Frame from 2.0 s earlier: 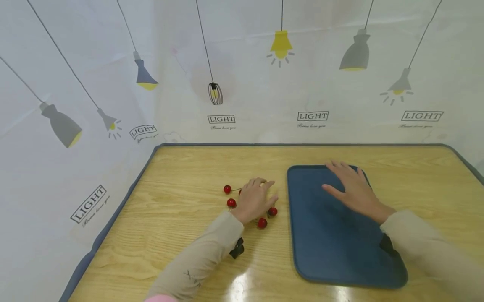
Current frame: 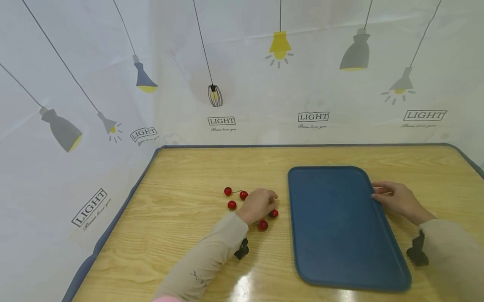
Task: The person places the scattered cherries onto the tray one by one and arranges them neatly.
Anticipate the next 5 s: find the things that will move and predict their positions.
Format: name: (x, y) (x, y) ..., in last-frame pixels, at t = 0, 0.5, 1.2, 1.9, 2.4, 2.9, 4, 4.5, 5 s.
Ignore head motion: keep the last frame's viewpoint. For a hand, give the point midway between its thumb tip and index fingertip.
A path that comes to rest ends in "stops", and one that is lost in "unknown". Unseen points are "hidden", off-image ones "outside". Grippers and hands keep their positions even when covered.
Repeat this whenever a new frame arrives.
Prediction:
left hand: (276, 198) (274, 201) (278, 206) (285, 210) (287, 214) (287, 216) (281, 216) (282, 215) (282, 212)

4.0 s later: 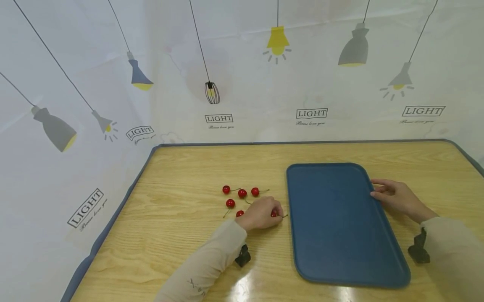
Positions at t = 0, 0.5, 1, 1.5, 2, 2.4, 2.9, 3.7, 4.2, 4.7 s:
red cherry with stem: (275, 213) (273, 212) (272, 209) (270, 207) (271, 205) (272, 206) (282, 208) (305, 196) (323, 185) (341, 195)
left hand: (280, 214) (280, 213) (281, 210) (280, 204) (281, 202) (282, 201) (286, 196) (306, 183) (319, 176) (339, 183)

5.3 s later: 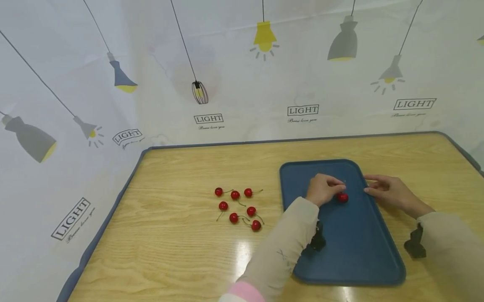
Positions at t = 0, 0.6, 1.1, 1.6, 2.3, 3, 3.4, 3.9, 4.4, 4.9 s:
left hand: (340, 185) (341, 186) (341, 186) (342, 185) (335, 182) (303, 178) (267, 186) (259, 188) stops

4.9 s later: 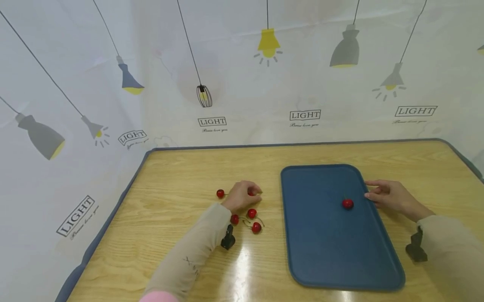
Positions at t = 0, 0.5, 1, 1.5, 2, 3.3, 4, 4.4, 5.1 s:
red cherry with stem: (250, 193) (250, 192) (251, 193) (255, 198) (260, 198) (307, 210) (326, 209) (333, 204) (336, 205)
left hand: (262, 194) (261, 194) (262, 191) (263, 189) (267, 188) (309, 196) (327, 196) (332, 191) (331, 192)

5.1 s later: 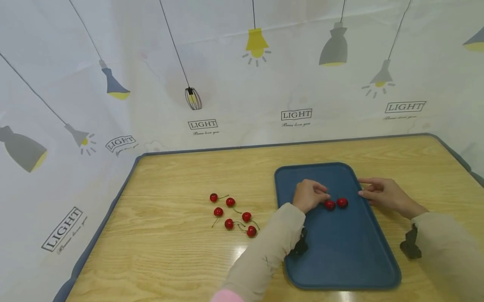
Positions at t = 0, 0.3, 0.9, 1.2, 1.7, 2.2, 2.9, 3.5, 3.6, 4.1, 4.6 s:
left hand: (325, 191) (326, 193) (326, 191) (325, 191) (325, 190) (325, 190) (324, 190) (316, 182) (313, 181) (285, 185) (260, 202)

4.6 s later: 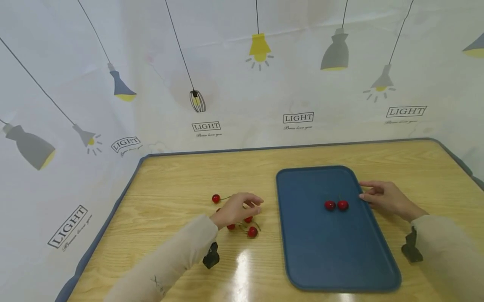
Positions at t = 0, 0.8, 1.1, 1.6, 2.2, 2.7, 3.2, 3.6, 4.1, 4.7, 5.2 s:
red cherry with stem: (248, 219) (248, 219) (248, 219) (248, 215) (248, 216) (250, 215) (251, 215) (251, 213) (251, 212) (255, 221) (258, 218)
red cherry with stem: (253, 232) (253, 232) (253, 232) (253, 228) (251, 232) (248, 242) (250, 238) (251, 235) (250, 236) stops
left hand: (262, 204) (261, 218) (261, 218) (262, 215) (260, 218) (261, 220) (261, 219) (262, 218) (263, 215) (264, 210) (265, 206)

